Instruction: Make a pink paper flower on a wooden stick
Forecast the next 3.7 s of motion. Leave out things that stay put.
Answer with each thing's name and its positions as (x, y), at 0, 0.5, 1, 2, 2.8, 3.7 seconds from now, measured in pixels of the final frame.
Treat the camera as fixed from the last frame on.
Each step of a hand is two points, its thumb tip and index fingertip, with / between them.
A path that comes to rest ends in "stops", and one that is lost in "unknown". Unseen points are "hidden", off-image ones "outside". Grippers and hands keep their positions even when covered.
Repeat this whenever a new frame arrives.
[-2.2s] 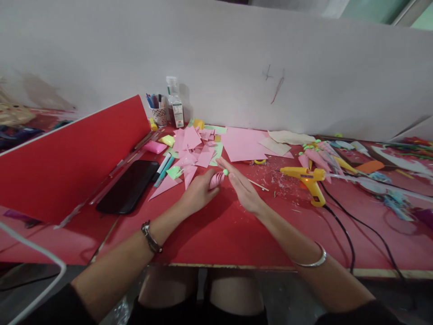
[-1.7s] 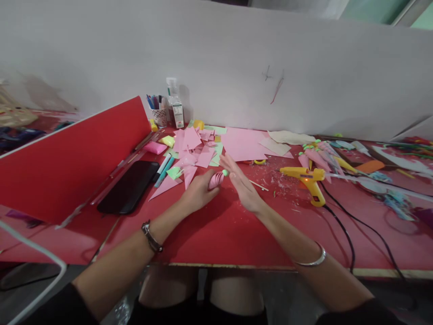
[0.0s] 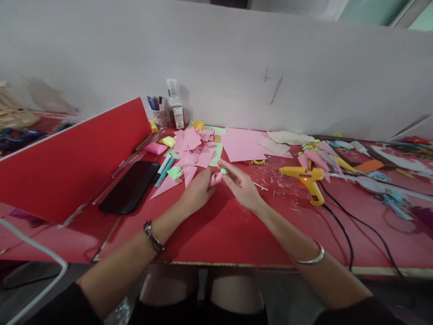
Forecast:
pink paper cone: (215, 180) (214, 179) (219, 183) (225, 193) hidden (223, 204)
small green clay ball: (223, 172) (223, 172) (227, 173) (240, 181) hidden (239, 176)
clear plastic bag with green clay: (177, 172) (177, 172) (177, 172) (202, 165) (213, 180) (215, 187)
left hand: (213, 186)/(216, 181) (211, 185)/(217, 179) (217, 191)/(222, 167) (203, 173)/(202, 158) (216, 184)/(219, 163) (216, 173)/(216, 183)
right hand: (223, 176)/(216, 160) (223, 174)/(216, 166) (219, 181)/(218, 164) (228, 177)/(224, 163) (220, 186)/(215, 178) (216, 192)/(206, 187)

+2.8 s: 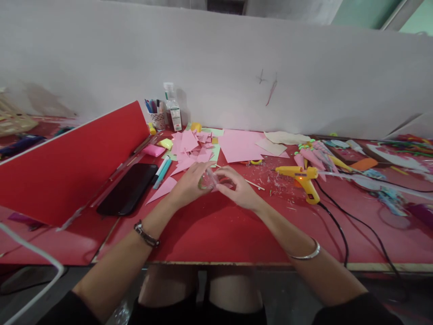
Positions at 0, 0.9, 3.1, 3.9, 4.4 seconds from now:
clear plastic bag with green clay: (209, 180) (211, 187) (215, 186) (215, 181) (217, 179)
left hand: (213, 184)/(216, 164) (212, 173)/(213, 183) (211, 169)/(213, 189) (207, 165)/(209, 182) (208, 166)/(202, 187)
right hand: (217, 186)/(212, 178) (213, 192)/(203, 188) (206, 200)/(198, 181) (207, 197)/(199, 188) (209, 195)/(204, 171)

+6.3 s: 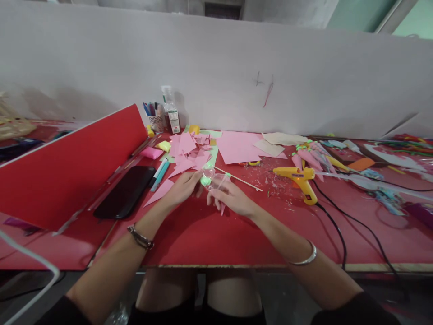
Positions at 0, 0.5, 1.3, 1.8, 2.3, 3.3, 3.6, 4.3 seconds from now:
clear plastic bag with green clay: (214, 180) (214, 175) (205, 161) (204, 159) (203, 160) (202, 160) (198, 160) (211, 178)
left hand: (205, 171)/(201, 192) (199, 166)/(196, 186) (188, 160)/(191, 178) (186, 157)/(194, 172) (188, 158)/(195, 172) (189, 158)/(195, 173) (185, 159)/(192, 172) (213, 179)/(217, 172)
right hand: (208, 191)/(199, 177) (221, 180)/(208, 176) (228, 166)/(230, 171) (225, 168)/(225, 168) (222, 175)/(232, 172) (219, 177)/(227, 174) (220, 176)/(227, 178) (216, 192)/(208, 181)

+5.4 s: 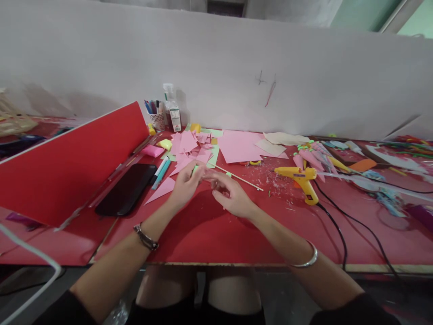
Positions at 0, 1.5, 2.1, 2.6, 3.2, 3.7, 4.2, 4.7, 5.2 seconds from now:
clear plastic bag with green clay: (206, 174) (210, 175) (211, 176) (209, 175) (211, 177) (211, 173) (212, 172) (211, 160) (212, 163)
left hand: (205, 164)/(205, 172) (214, 173)/(215, 177) (210, 167)/(216, 175) (198, 163)/(198, 177) (209, 176)/(208, 171) (213, 177)/(206, 176) (211, 173)/(209, 177) (212, 168)/(210, 173) (215, 169)/(213, 173)
right hand: (215, 192)/(202, 181) (218, 189)/(201, 181) (218, 189)/(197, 181) (219, 184)/(209, 165) (233, 172)/(229, 162) (231, 172)/(228, 170) (228, 177)/(221, 176) (220, 183)/(211, 170) (220, 185)/(212, 162)

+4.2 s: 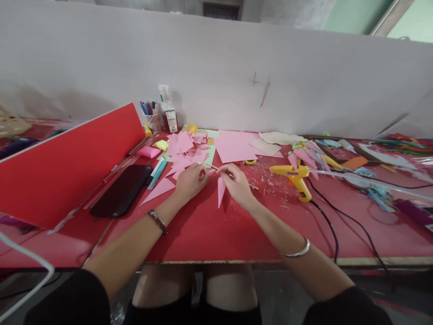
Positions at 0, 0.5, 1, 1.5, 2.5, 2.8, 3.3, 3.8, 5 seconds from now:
clear plastic bag with green clay: (208, 172) (206, 160) (207, 162) (219, 167) (218, 172) (217, 175) stops
left hand: (207, 173)/(205, 177) (207, 168)/(205, 172) (210, 169)/(208, 172) (220, 182)/(220, 185) (214, 173)/(214, 169) (208, 163)/(215, 175) (208, 163)/(211, 180) (216, 178)/(213, 189) (205, 162)/(204, 177)
right hand: (223, 176)/(216, 175) (215, 182)/(206, 169) (215, 184)/(207, 161) (218, 182)/(208, 162) (219, 178)/(208, 173) (221, 182)/(204, 170) (210, 185)/(202, 169) (208, 189)/(201, 187) (213, 185)/(204, 167)

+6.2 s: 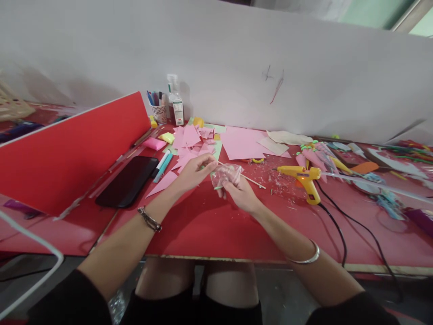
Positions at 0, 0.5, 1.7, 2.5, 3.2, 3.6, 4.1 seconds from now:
left hand: (216, 163)/(213, 170) (217, 168)/(203, 175) (216, 163)/(213, 178) (214, 175)/(209, 184) (212, 175)/(212, 182) (212, 174)/(210, 184) (219, 170)/(218, 178)
right hand: (222, 183)/(211, 179) (221, 184)/(217, 187) (221, 179)/(214, 160) (216, 187)/(211, 170) (226, 175)/(222, 170) (221, 180)/(215, 166) (222, 176)/(218, 168)

